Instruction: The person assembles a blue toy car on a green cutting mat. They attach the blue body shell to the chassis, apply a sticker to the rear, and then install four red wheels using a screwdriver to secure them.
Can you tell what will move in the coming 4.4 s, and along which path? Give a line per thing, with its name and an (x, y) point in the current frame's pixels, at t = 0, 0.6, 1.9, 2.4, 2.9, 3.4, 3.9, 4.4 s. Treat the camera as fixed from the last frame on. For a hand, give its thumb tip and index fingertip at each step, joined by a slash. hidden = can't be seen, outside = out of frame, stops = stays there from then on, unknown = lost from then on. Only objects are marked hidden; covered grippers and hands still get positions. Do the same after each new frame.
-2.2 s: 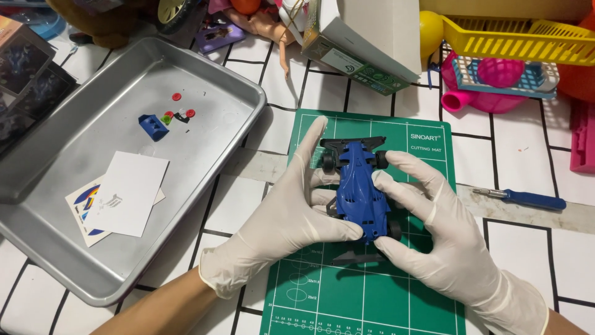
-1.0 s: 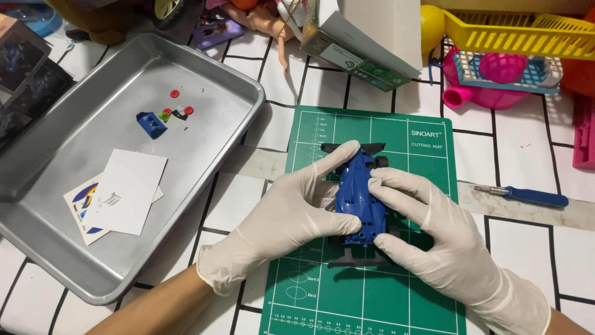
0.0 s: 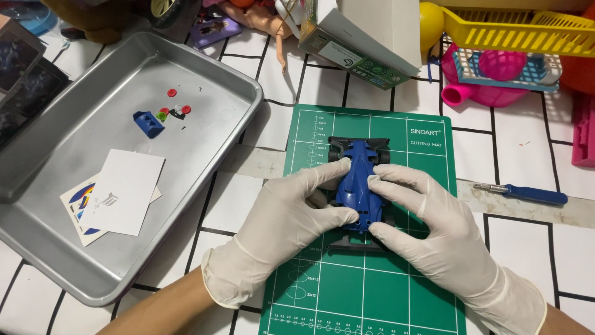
small black plastic clip: (177, 114) (177, 114) hidden hidden hidden hidden hidden (387, 235)
left hand: (354, 219)/(349, 163) (354, 219)/(349, 164) (220, 112)/(226, 90) (172, 115)/(179, 110) (159, 114)/(179, 115) (325, 170)/(332, 154) (358, 210)/(363, 177) (364, 222)/(372, 201)
right hand: (372, 225)/(372, 183) (372, 228)/(369, 184) (371, 230)/(368, 188) (373, 229)/(369, 190) (373, 229)/(370, 189) (373, 226)/(371, 185) (393, 213)/(388, 184) (383, 231)/(387, 211)

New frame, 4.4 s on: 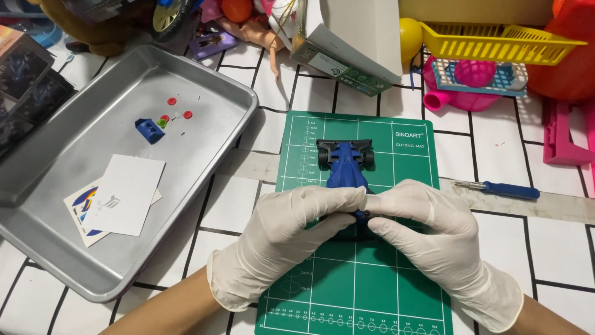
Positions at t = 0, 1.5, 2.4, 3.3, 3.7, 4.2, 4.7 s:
left hand: (349, 215)/(355, 195) (344, 200)/(344, 158) stops
right hand: (367, 223)/(369, 203) (349, 221)/(341, 217) (357, 231)/(341, 223) (352, 224)/(348, 218) (363, 220)/(349, 225) (350, 226)/(351, 231) (352, 230)/(351, 230)

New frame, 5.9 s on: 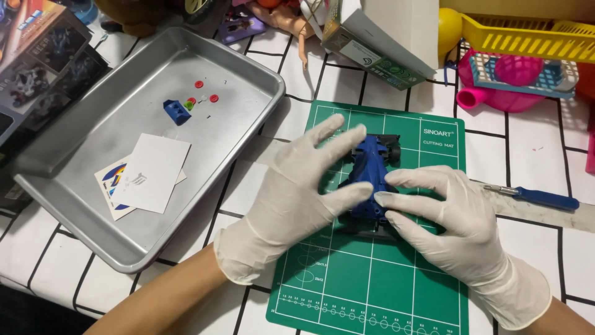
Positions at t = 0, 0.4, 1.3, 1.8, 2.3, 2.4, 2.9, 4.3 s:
blue rear wing piece: (177, 112) (226, 127) (387, 178) (374, 188) (382, 200) (385, 202) (377, 196) (375, 209)
left hand: (368, 189)/(360, 128) (205, 111)/(183, 68) (372, 165)/(391, 151) (368, 185)/(375, 185) (375, 192)/(373, 203) (375, 191)/(371, 203) (360, 189)/(363, 172) (362, 214)/(378, 207)
right hand: (387, 206)/(382, 196) (415, 190)/(408, 173) (407, 199)/(416, 171) (382, 223)/(391, 189) (396, 217)/(392, 198) (386, 223)/(392, 197) (388, 207)/(390, 192) (387, 214)/(376, 201)

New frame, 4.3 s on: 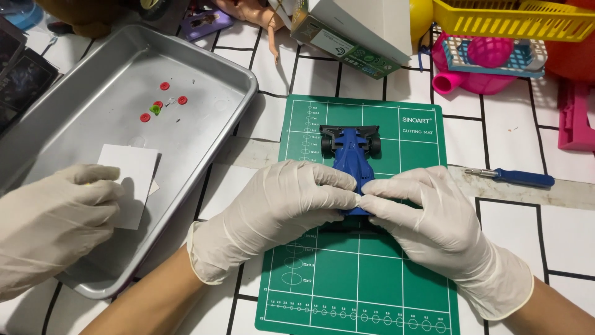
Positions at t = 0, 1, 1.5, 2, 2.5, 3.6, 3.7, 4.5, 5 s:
left hand: (345, 210)/(360, 202) (346, 221)/(356, 208) (354, 204)/(358, 192) (355, 203)/(360, 192) (353, 203)/(360, 193) (349, 207)/(358, 196) (348, 212)/(354, 202) (343, 227)/(353, 182) (341, 220)/(346, 188)
right hand: (369, 208)/(357, 197) (367, 210)/(357, 201) (366, 205)/(355, 199) (367, 205)/(355, 201) (368, 203)/(354, 201) (368, 204)/(353, 202) (366, 206)/(353, 201) (368, 215)/(370, 187) (368, 213)/(368, 196)

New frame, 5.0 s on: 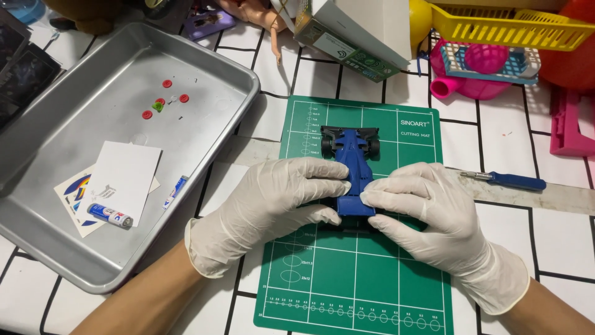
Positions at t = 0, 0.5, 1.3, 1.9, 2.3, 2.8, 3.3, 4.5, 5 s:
left hand: (340, 220)/(345, 189) (331, 191)/(338, 165) (328, 178)/(331, 164) (326, 175)/(328, 163) (325, 176)/(327, 166) (323, 176)/(328, 165) (322, 167)/(325, 156) (314, 165)/(323, 149) (162, 92)/(164, 72)
right hand: (367, 213)/(367, 196) (404, 177)/(396, 162) (395, 175)/(384, 165) (394, 177)/(383, 168) (396, 176)/(384, 167) (396, 173)/(385, 163) (397, 177)/(385, 168) (397, 181)/(385, 174) (402, 176)/(388, 168)

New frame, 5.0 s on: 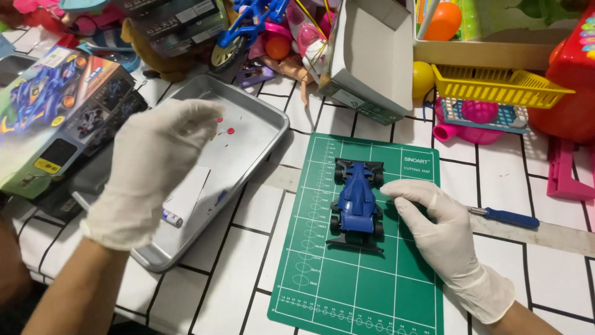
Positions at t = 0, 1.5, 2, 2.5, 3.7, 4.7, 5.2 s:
small red roller wheel: hidden (364, 226) (363, 234) (385, 242) (382, 248) stops
left hand: (222, 126)/(225, 113) (361, 226)/(365, 188) (358, 237)/(363, 196) (345, 212)/(353, 182) (352, 217)/(357, 203) (232, 127)/(241, 96) (218, 122)/(234, 106)
right hand: (397, 200)/(386, 193) (370, 235)/(386, 206) (362, 238)/(367, 221) (387, 238)/(386, 209) (384, 243)/(373, 215) (404, 227)/(411, 184) (405, 223)/(411, 185)

